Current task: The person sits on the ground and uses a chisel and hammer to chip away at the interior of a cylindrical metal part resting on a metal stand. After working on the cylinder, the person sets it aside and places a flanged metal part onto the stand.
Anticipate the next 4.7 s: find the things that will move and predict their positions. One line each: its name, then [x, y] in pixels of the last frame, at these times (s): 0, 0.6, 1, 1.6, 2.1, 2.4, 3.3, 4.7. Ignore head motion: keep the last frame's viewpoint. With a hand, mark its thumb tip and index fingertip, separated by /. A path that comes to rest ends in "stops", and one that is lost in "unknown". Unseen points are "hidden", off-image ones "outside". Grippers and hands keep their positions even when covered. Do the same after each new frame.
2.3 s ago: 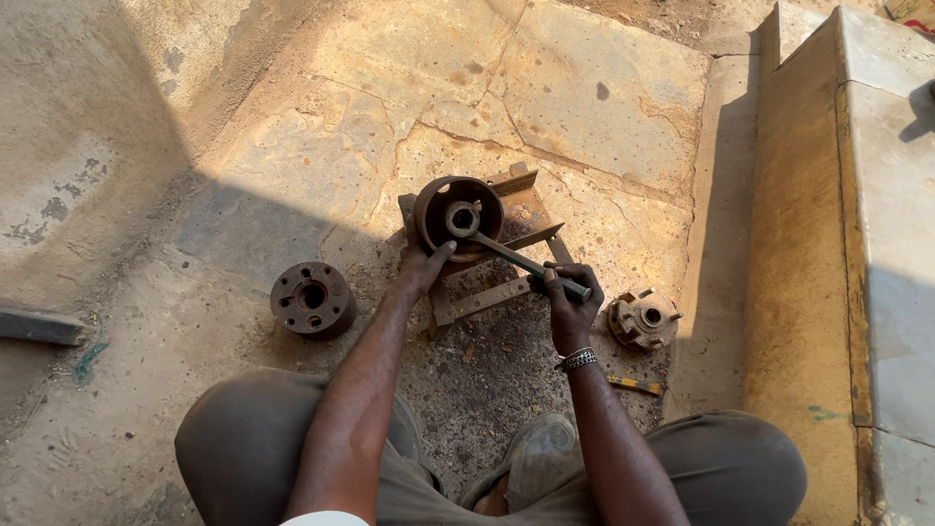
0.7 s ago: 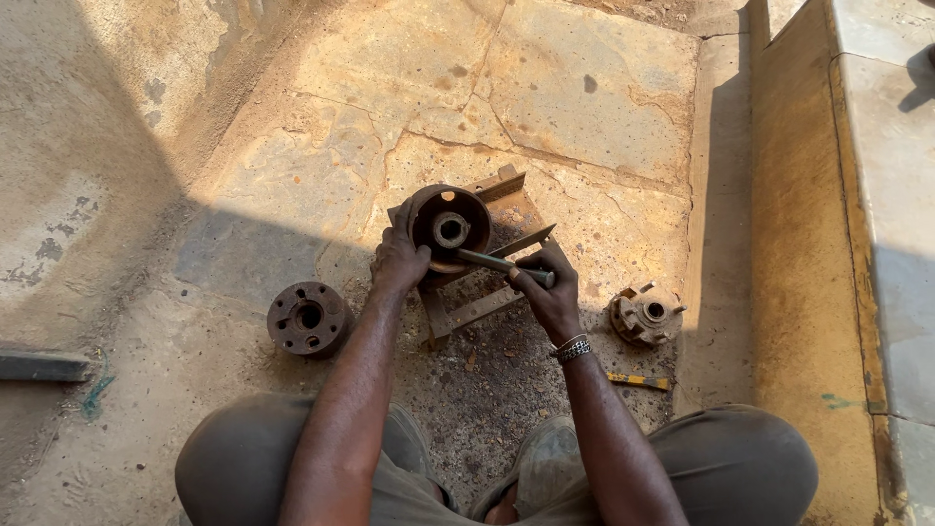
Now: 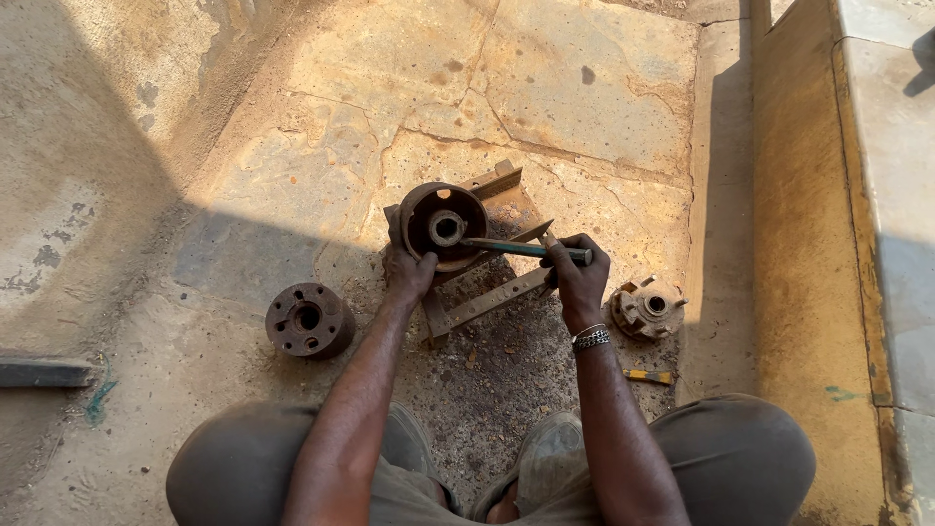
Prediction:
teal steel chisel: [526, 250] [513, 258] [505, 283] [487, 276] [483, 275] [457, 293] [448, 277] [481, 283]
left hand: [431, 258]/[390, 208] [413, 241]/[396, 196] [410, 244]/[391, 199] [427, 229]/[396, 198] [441, 205]/[417, 180] [410, 186]/[416, 183] stops
right hand: [553, 240]/[553, 246] [532, 252]/[536, 258] [511, 277]/[510, 284] [491, 276]/[491, 278] [486, 287]/[493, 276] [459, 316]/[456, 303] [451, 309]/[451, 295] [479, 298]/[475, 295]

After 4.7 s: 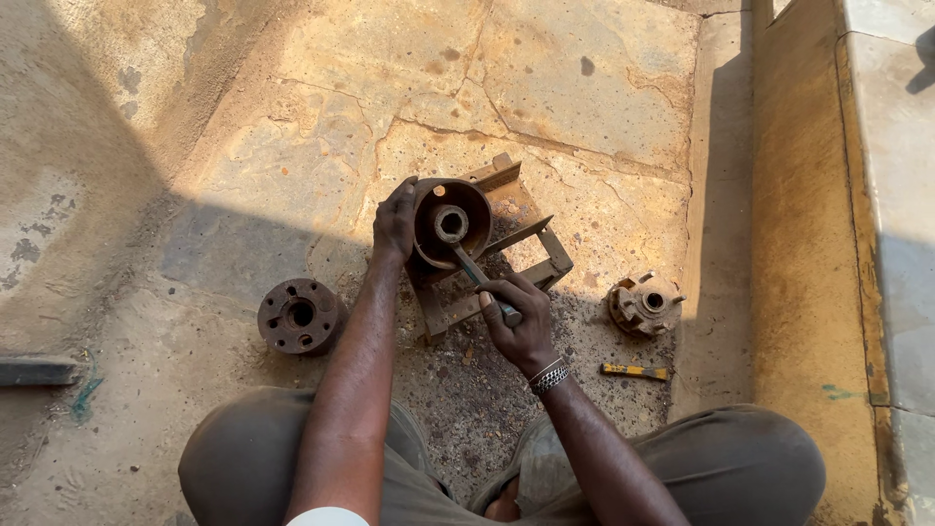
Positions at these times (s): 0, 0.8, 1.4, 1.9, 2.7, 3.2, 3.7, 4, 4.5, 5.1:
teal steel chisel: [484, 282] [482, 278] [484, 270] [484, 263] [484, 284] [471, 282] [465, 282] [466, 282] [449, 281] [441, 277]
left hand: [408, 187]/[413, 180] [392, 195]/[378, 192] [408, 196]/[394, 189] [414, 196]/[399, 192] [414, 199]/[401, 194] [413, 198]/[401, 194] [416, 203]/[403, 198] stops
right hand: [481, 297]/[477, 294] [489, 294]/[480, 289] [481, 281]/[477, 272] [494, 264]/[487, 265] [482, 277]/[476, 278] [462, 288]/[472, 287] [455, 291]/[471, 292] [464, 282]/[469, 287] [441, 288]/[451, 289] [437, 276]/[446, 279]

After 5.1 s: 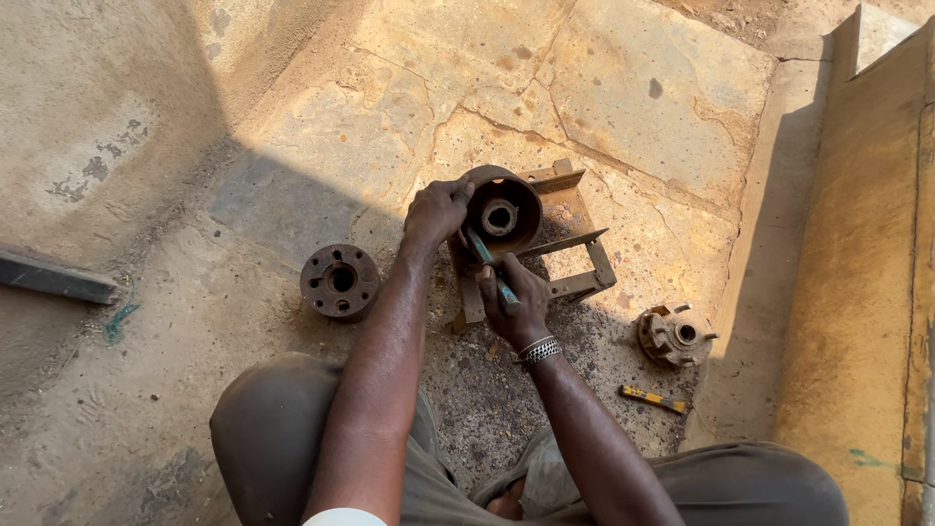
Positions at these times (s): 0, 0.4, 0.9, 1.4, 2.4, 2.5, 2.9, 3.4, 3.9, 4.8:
teal steel chisel: [492, 267] [512, 220] [539, 176] [534, 185] [561, 192] [562, 190] [564, 179] [552, 193] [560, 189] [580, 219]
right hand: [490, 266]/[496, 270] [497, 209]/[505, 213] [523, 161]/[531, 170] [519, 160]/[528, 175] [561, 157]/[559, 183] [572, 152]/[570, 181] [564, 152]/[569, 181] [551, 168]/[561, 192] [564, 177]/[571, 202] [563, 188]/[568, 210]

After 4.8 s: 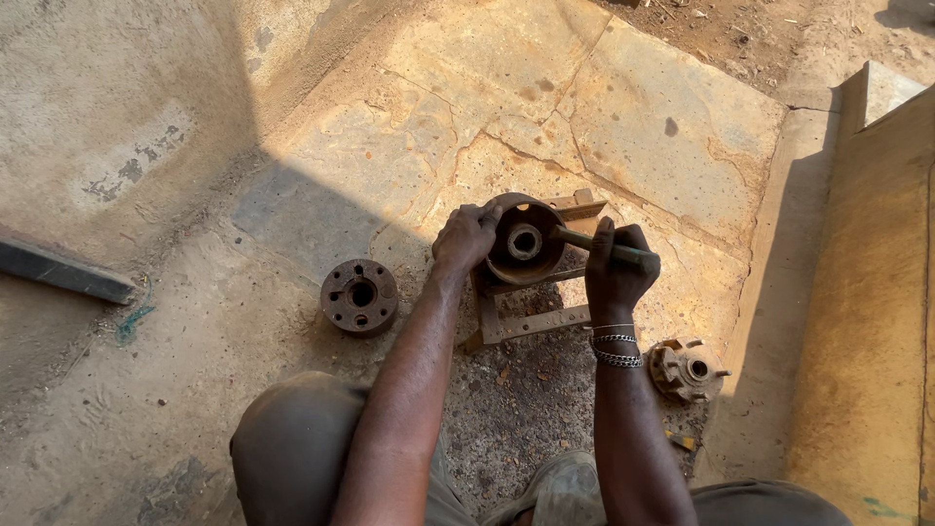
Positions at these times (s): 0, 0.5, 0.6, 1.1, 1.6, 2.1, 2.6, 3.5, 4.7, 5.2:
teal steel chisel: [603, 247] [602, 257] [592, 249] [593, 270] [584, 281] [611, 274] [615, 270] [615, 283] [607, 289] [643, 284]
left hand: [500, 208]/[492, 213] [500, 205]/[490, 215] [499, 205]/[490, 213] [503, 208]/[489, 219] [503, 207]/[494, 194] [547, 226]/[507, 194] [545, 218]/[494, 188] [539, 213]/[495, 188] [550, 206]/[504, 183] [533, 197]/[499, 181]
right hand: [589, 216]/[592, 238] [579, 225]/[590, 241] [577, 228]/[589, 244] [577, 233]/[586, 255] [570, 264]/[572, 273] [614, 266]/[601, 262] [592, 268]/[592, 263] [583, 266]/[585, 279] [587, 293]/[588, 301] [609, 259]/[606, 275]

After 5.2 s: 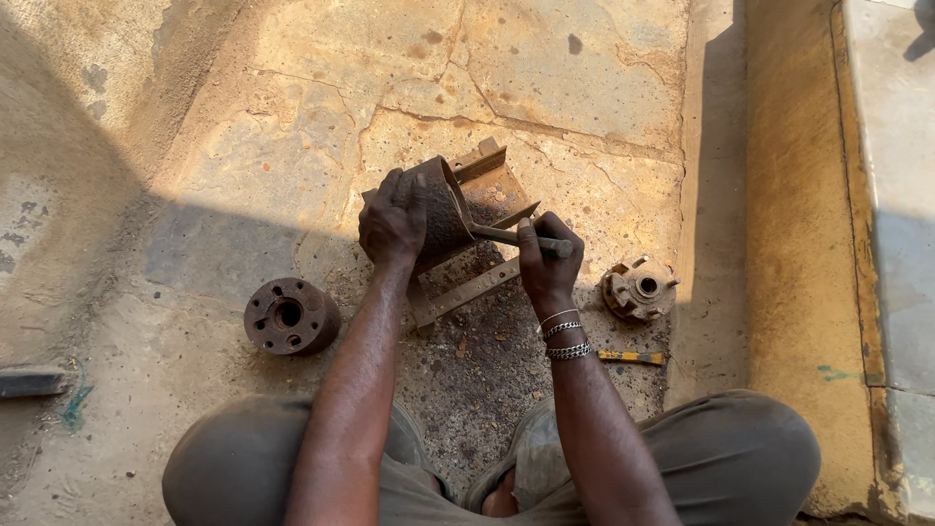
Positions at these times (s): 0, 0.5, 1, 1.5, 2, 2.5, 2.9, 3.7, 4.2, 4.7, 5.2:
rusty hollow metal cylinder with central hub: [430, 213] [429, 211] [426, 224] [424, 222] [422, 216] [417, 217] [429, 221] [436, 215] [468, 233] [474, 250] [456, 239]
teal steel chisel: [520, 240] [517, 233] [480, 247] [470, 262] [501, 238] [465, 251] [539, 300] [565, 363] stops
left hand: [420, 175]/[392, 166] [410, 183]/[397, 174] [382, 199]/[382, 188] [380, 197]/[383, 186] [368, 197]/[376, 186] [385, 195]/[377, 186] [383, 184]/[391, 177] [453, 208]/[417, 177] [421, 199]/[413, 195] [426, 222]/[427, 206] [400, 223]/[419, 223]
right hand: [514, 216]/[518, 232] [511, 225]/[513, 236] [488, 240]/[494, 250] [482, 258]/[490, 268] [514, 215]/[517, 233] [492, 225]/[492, 241] [537, 292]/[542, 304] [460, 181]/[461, 165] [489, 244]/[508, 199] [505, 255]/[521, 222] [478, 265]/[507, 216]

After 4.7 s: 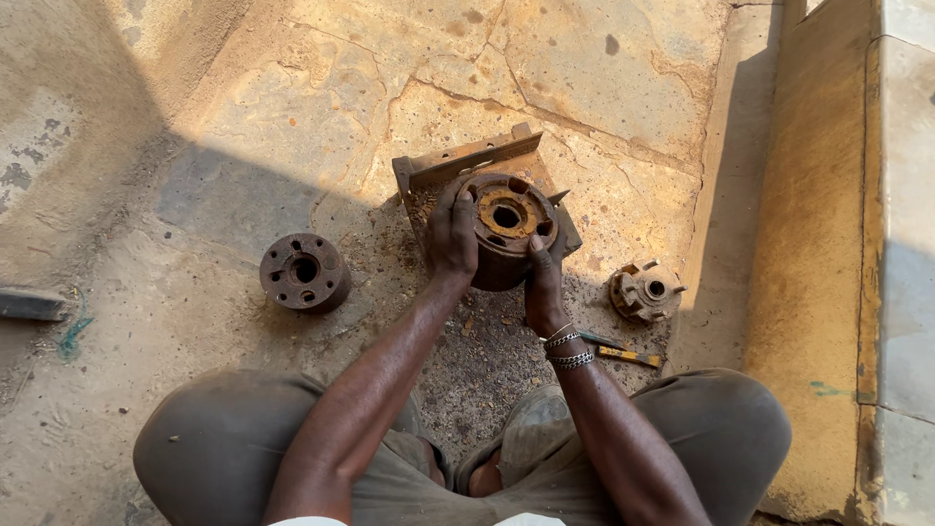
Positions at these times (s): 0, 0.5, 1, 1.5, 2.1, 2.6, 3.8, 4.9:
rusty hollow metal cylinder with central hub: [505, 229] [489, 216] [492, 227] [465, 240] [251, 252] [277, 256] [304, 265] [304, 265]
rusty angle-iron stand: [485, 209] [485, 209] [485, 209] [485, 209] [485, 209] [485, 209] [494, 205] [527, 229]
left hand: [459, 196]/[459, 180] [432, 193]/[449, 197] [472, 192]/[445, 178] [473, 173]/[432, 149] [299, 251]/[305, 246] [321, 254]/[331, 248] [411, 228]/[406, 247] [526, 316]/[515, 328]
right hand: [535, 239]/[551, 210] [504, 246]/[536, 202] [520, 229]/[529, 219] [513, 241]/[467, 246] [530, 254]/[512, 242] [539, 238]/[519, 229] [524, 287]/[541, 274] [587, 282]/[611, 266]

